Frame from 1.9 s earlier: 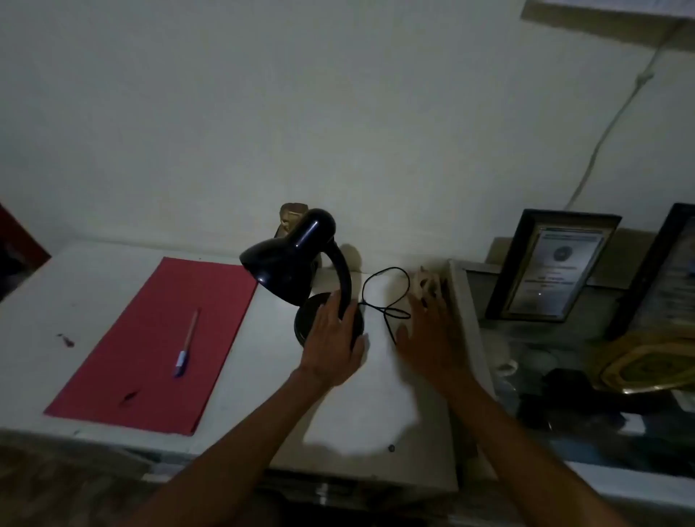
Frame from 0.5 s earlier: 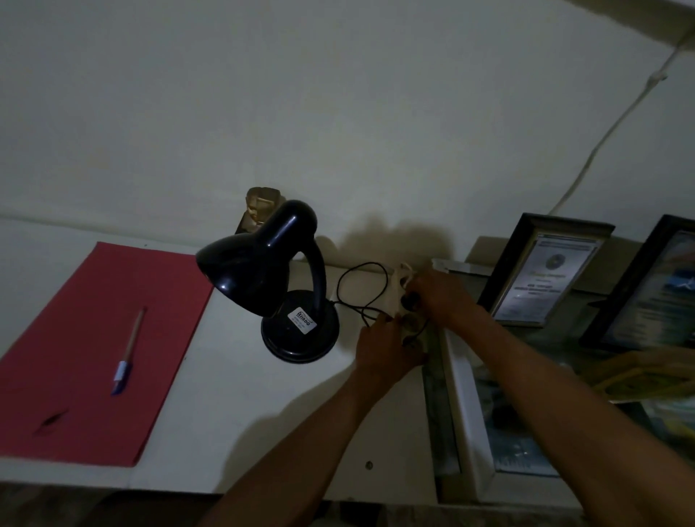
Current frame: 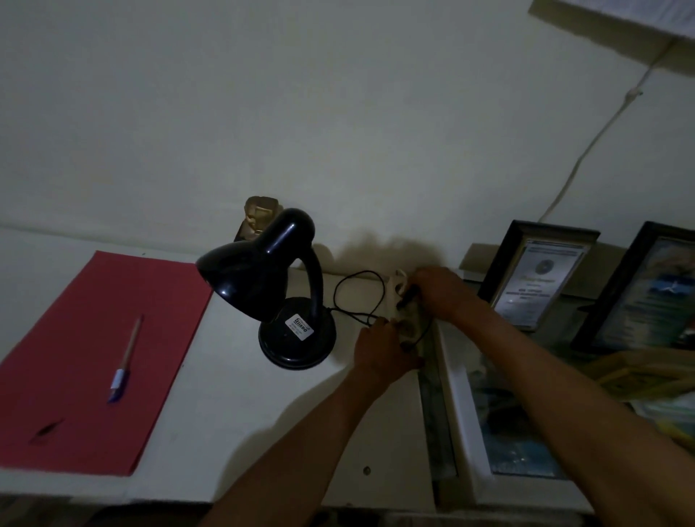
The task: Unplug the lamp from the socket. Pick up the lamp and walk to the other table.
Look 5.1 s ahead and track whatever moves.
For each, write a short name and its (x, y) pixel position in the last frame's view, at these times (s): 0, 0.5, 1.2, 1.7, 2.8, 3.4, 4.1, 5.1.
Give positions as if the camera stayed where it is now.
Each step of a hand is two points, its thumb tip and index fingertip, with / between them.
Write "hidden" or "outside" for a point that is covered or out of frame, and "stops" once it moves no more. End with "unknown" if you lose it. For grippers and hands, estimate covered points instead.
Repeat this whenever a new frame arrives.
black desk lamp: (277, 287) (277, 287) (277, 287) (277, 287) (271, 282) (264, 272) (339, 277) outside
black lamp plug with cord: (407, 296) (393, 310) (291, 338) (233, 356) (248, 345) (241, 342) (263, 351) outside
left hand: (426, 362)/(399, 339) (375, 347)/(372, 360) (281, 347)/(295, 354) (223, 362)/(230, 356) (240, 350)/(245, 341) (231, 348)/(241, 340) (250, 364)/(260, 352) outside
right hand: (420, 295)/(412, 290) (393, 319)/(399, 303) (341, 343)/(350, 316) (301, 376)/(322, 302) (254, 358)/(322, 301) (259, 355)/(317, 302) (290, 392)/(364, 325) outside

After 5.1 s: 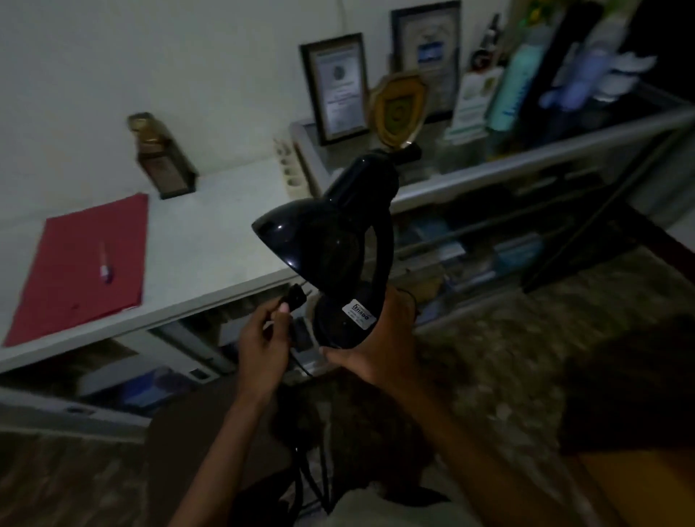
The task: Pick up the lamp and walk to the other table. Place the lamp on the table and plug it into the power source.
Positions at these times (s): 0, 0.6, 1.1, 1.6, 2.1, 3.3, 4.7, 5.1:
black desk lamp: (339, 252) (691, 384) hidden hidden hidden hidden hidden hidden
black lamp plug with cord: (293, 298) (558, 373) outside hidden hidden hidden hidden hidden
left hand: (285, 307)/(293, 300) (571, 382)/(565, 363) outside unknown
right hand: (321, 351)/(373, 284) (595, 457)/outside unknown

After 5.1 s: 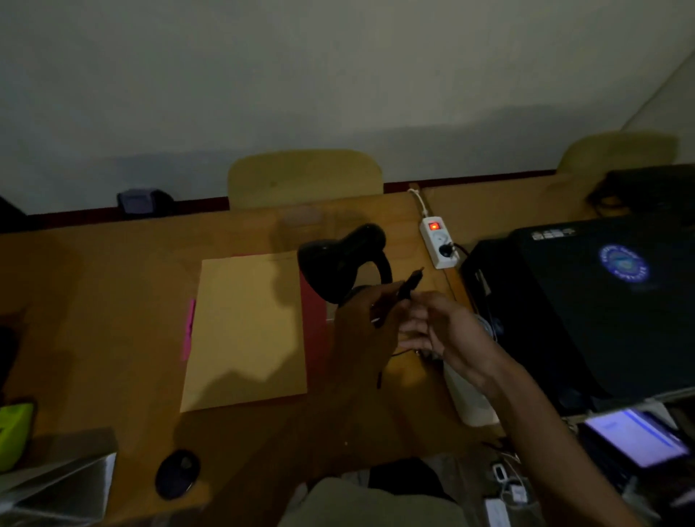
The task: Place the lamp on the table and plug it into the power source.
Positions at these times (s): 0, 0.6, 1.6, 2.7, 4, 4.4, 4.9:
black desk lamp: (347, 274) (349, 283) (328, 278) (335, 284) (327, 291) stops
black lamp plug with cord: (409, 284) (539, 89) (409, 286) (422, 242) (444, 232) stops
left hand: (401, 299)/(401, 282) (392, 335)/(374, 311) (381, 321)/(356, 273) (381, 326)/(357, 280) (448, 260)/(432, 242) (451, 263)/(436, 246) (451, 264)/(435, 248)
right hand: (410, 291)/(394, 309) (521, 103)/(508, 101) (408, 298)/(412, 290) (419, 250)/(420, 246) (449, 227)/(458, 227) (449, 235)/(441, 232) (450, 230)/(443, 231)

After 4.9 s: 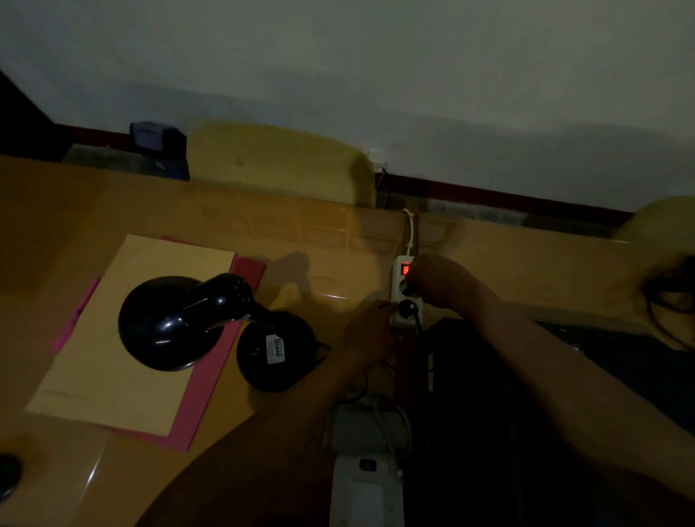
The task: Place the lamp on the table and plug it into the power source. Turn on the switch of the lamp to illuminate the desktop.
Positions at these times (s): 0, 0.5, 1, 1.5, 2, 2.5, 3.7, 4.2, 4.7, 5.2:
black desk lamp: (217, 327) (217, 327) (240, 323) (231, 347) (223, 389) stops
left hand: (402, 331)/(395, 302) (394, 338)/(391, 309) (289, 390)/(240, 354) (259, 441)/(228, 364) (246, 476)/(225, 394) (151, 495)/(132, 426) (112, 524)/(109, 449) (111, 526)/(108, 451) (113, 525)/(110, 450) (109, 526)/(107, 455)
right hand: (420, 285)/(414, 281) (412, 284)/(405, 279) (301, 356)/(292, 335) (309, 405)/(295, 380) (297, 457)/(296, 431) (205, 479)/(222, 433) (215, 484)/(227, 415) (220, 485)/(230, 414) (219, 486)/(231, 415) (222, 469)/(234, 413)

